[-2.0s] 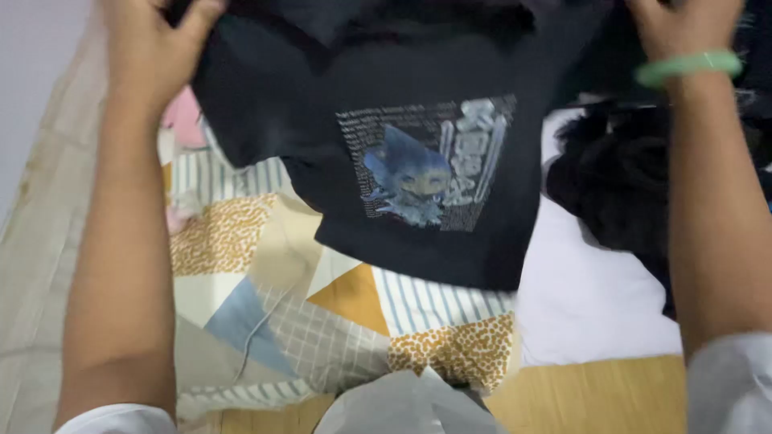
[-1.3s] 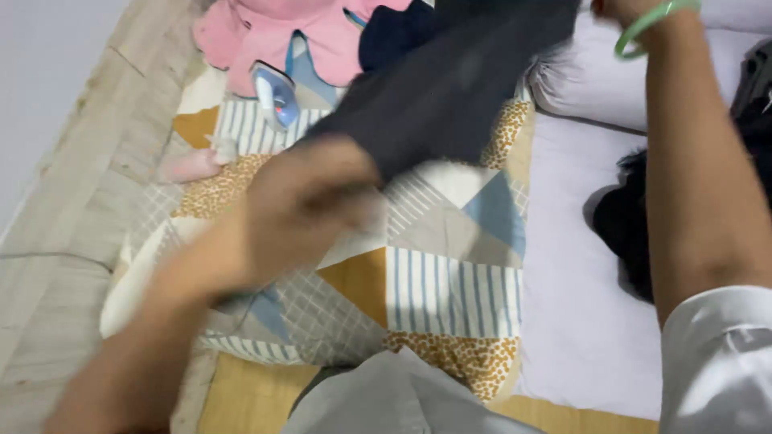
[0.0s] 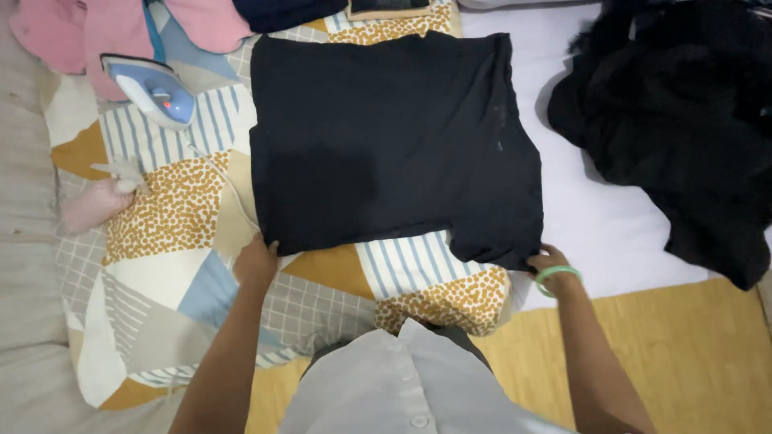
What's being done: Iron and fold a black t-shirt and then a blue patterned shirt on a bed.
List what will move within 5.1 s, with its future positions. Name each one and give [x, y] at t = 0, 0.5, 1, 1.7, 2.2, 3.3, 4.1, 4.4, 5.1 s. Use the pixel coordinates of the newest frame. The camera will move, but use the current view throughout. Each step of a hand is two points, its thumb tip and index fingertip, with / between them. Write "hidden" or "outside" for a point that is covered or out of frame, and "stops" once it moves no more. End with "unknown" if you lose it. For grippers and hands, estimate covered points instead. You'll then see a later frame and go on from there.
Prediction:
black t-shirt with graphic print: [392, 145] [392, 167] [393, 179] [392, 147] [393, 161] [400, 178] [397, 191] [400, 188] [407, 191]
left hand: [276, 242]/[262, 240] [250, 257]/[244, 255] [242, 260]/[246, 252] [279, 206]/[252, 208] [257, 221]/[236, 224] [458, 222]/[471, 222] [468, 233]/[455, 200] [465, 240]/[456, 199] [313, 158]/[303, 131]
right hand: [527, 260]/[536, 244] [538, 295]/[540, 281] [569, 281]/[569, 256] [533, 204]/[538, 211] [562, 225]/[566, 223] [565, 203]/[526, 210] [532, 222]/[533, 205] [533, 236]/[532, 204] [542, 178]/[544, 178]

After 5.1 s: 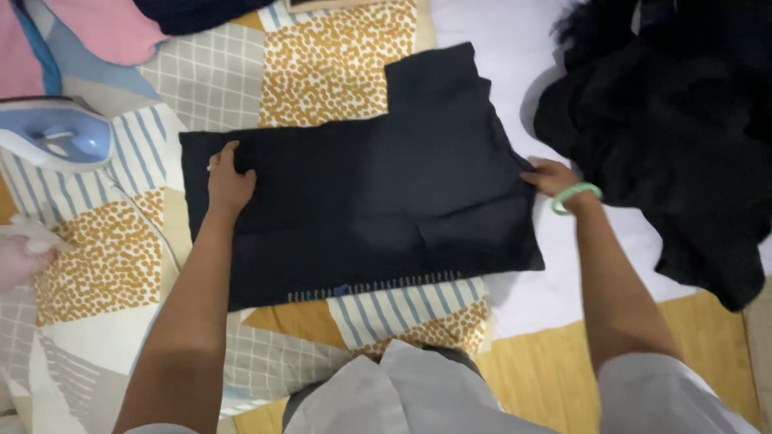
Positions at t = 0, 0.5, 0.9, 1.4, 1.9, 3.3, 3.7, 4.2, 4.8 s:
black t-shirt with graphic print: [368, 203] [376, 206] [370, 201] [374, 247] [373, 241] [371, 239] [378, 244] [426, 244] [434, 243]
left hand: [252, 171]/[234, 139] [221, 155]/[210, 135] [200, 142]/[196, 136] [210, 290]/[209, 281] [225, 223]/[219, 213] [392, 248]/[379, 229] [225, 257]/[180, 251] [362, 257]/[354, 239] [340, 241]/[309, 217]
right hand: [522, 177]/[524, 174] [523, 150]/[532, 150] [509, 131]/[512, 123] [531, 249]/[529, 237] [518, 195]/[520, 173] [466, 235]/[480, 215] [408, 246]/[432, 203] [406, 219]/[374, 222] [412, 245]/[414, 225]

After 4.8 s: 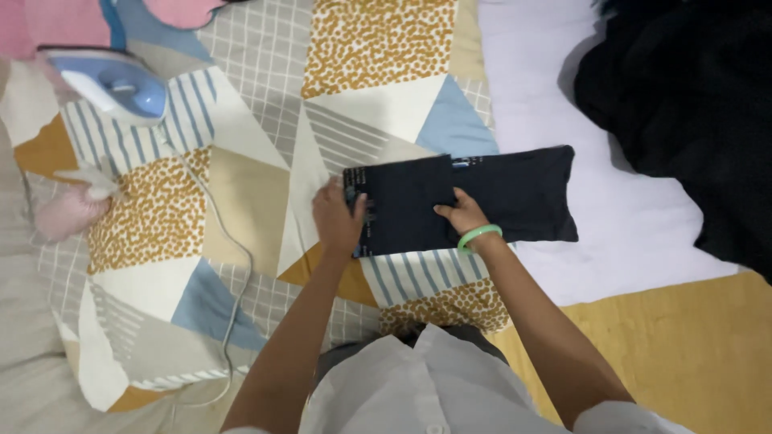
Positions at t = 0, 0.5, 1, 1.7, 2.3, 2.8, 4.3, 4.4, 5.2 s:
black t-shirt with graphic print: [458, 201] [503, 192] [526, 194] [500, 147] [377, 156] [377, 159] outside stops
black zip-up jacket: [688, 108] [688, 108] [688, 108] [688, 108] [688, 108] [688, 108] [688, 108] [688, 108] [702, 81]
left hand: [368, 196]/[340, 171] [489, 190]/[470, 180] [514, 209]/[511, 171] [507, 206]/[507, 153] [366, 206]/[366, 183] [359, 158]/[352, 154] [359, 19]/outside [365, 61]/[363, 32] [405, 124]/[412, 119]
right hand: [436, 205]/[439, 187] [488, 201]/[475, 194] [575, 210]/[582, 199] [559, 135]/[495, 137] [438, 169]/[425, 164] [408, 171]/[408, 140] [449, 39]/[464, 12] [456, 72]/[467, 58] [700, 101]/outside

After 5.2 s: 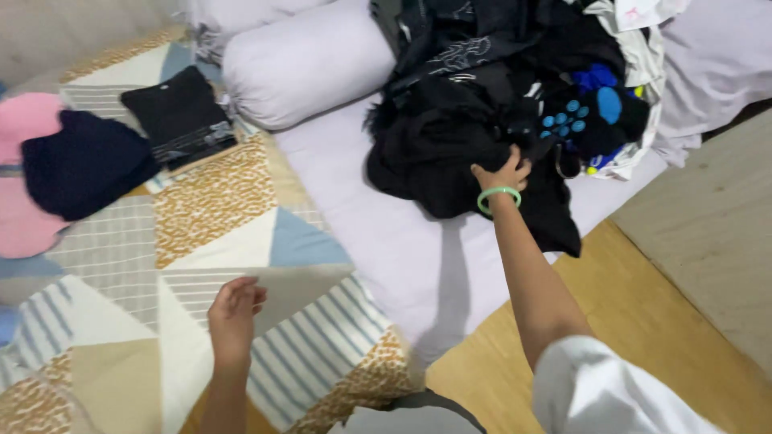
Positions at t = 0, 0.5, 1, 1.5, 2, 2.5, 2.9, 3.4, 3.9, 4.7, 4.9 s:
blue polka-dot drawstring garment: [600, 84] [600, 84] [600, 84] [600, 84] [600, 84] [614, 96] [512, 91] [191, 268] [181, 316] [220, 305] [201, 328]
black zip-up jacket: [464, 157] [446, 173] [444, 154] [440, 183] [454, 127] stops
black sock with blue grip pads: [585, 113] [585, 113] [585, 113] [581, 135] [501, 144] stops
left hand: [252, 288]/[257, 281] [328, 258]/[334, 251] [411, 132]/[402, 96] [433, 175]/[438, 129] [431, 176]/[434, 132] [444, 160]/[439, 116] [446, 91]/[411, 53] outside outside [200, 431]/[192, 422] [152, 425]/[173, 400]
right hand: [474, 168]/[516, 145] [451, 167]/[457, 152] [455, 108]/[457, 69] [570, 137]/[598, 124] [532, 125]/[563, 115] [636, 66]/[625, 74] [457, 155]/[465, 89] [405, 238]/[394, 214] [338, 146]/[336, 122] [256, 387]/[268, 371] outside/[200, 414]

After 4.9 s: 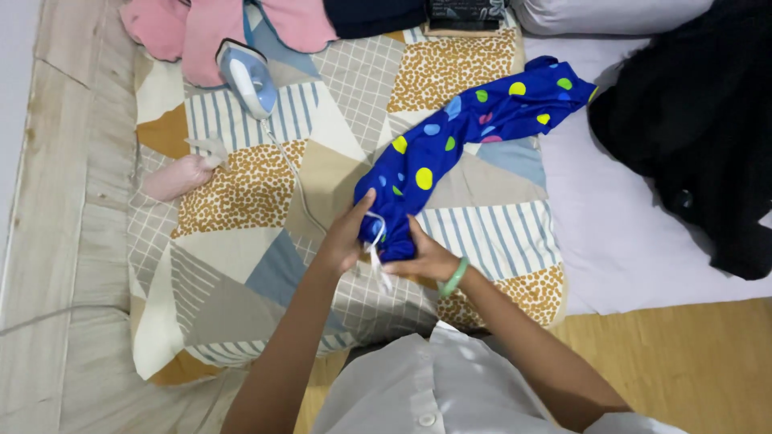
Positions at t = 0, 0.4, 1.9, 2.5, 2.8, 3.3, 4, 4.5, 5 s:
blue polka-dot drawstring garment: [440, 142] [449, 132] [456, 125] [464, 126] stops
left hand: [368, 193]/[376, 189] [398, 191]/[391, 180] [391, 188]/[372, 172] [425, 206]/[430, 197] [432, 209]/[436, 206] [433, 218]/[435, 210] [439, 223]/[434, 220] [437, 236]/[451, 216] [443, 238]/[448, 226]
right hand: [387, 271]/[391, 212] [428, 205]/[428, 197] [424, 215]/[431, 195] [438, 219]/[446, 201] [433, 226]/[434, 221] [444, 223]/[443, 218] [447, 222]/[455, 212] [452, 226]/[456, 226] [447, 230]/[453, 227]

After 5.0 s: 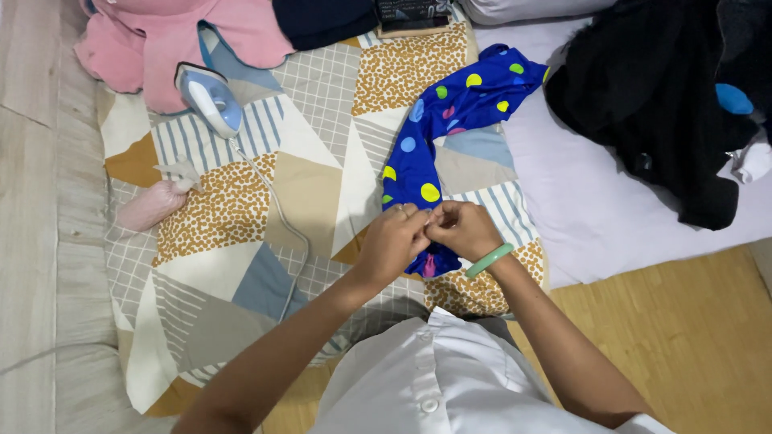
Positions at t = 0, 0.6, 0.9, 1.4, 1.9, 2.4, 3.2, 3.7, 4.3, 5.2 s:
blue polka-dot drawstring garment: [427, 121] [428, 119] [427, 120] [432, 118] [431, 126] [434, 129] [437, 133] stops
left hand: [425, 235]/[428, 223] [423, 239]/[424, 227] [417, 222]/[416, 217] [412, 216]/[411, 209] [418, 210]/[417, 204] [421, 228]/[428, 229] [419, 245]/[430, 252] [436, 258]/[409, 196] [399, 231]/[394, 196] [373, 213]/[362, 205]
right hand: [430, 228]/[436, 225] [432, 230]/[437, 225] [430, 218]/[431, 217] [426, 217]/[426, 220] [449, 212]/[434, 208] [441, 223]/[439, 222] [451, 220]/[457, 214] [451, 223]/[450, 219] [439, 232]/[447, 223] [457, 226]/[462, 202]

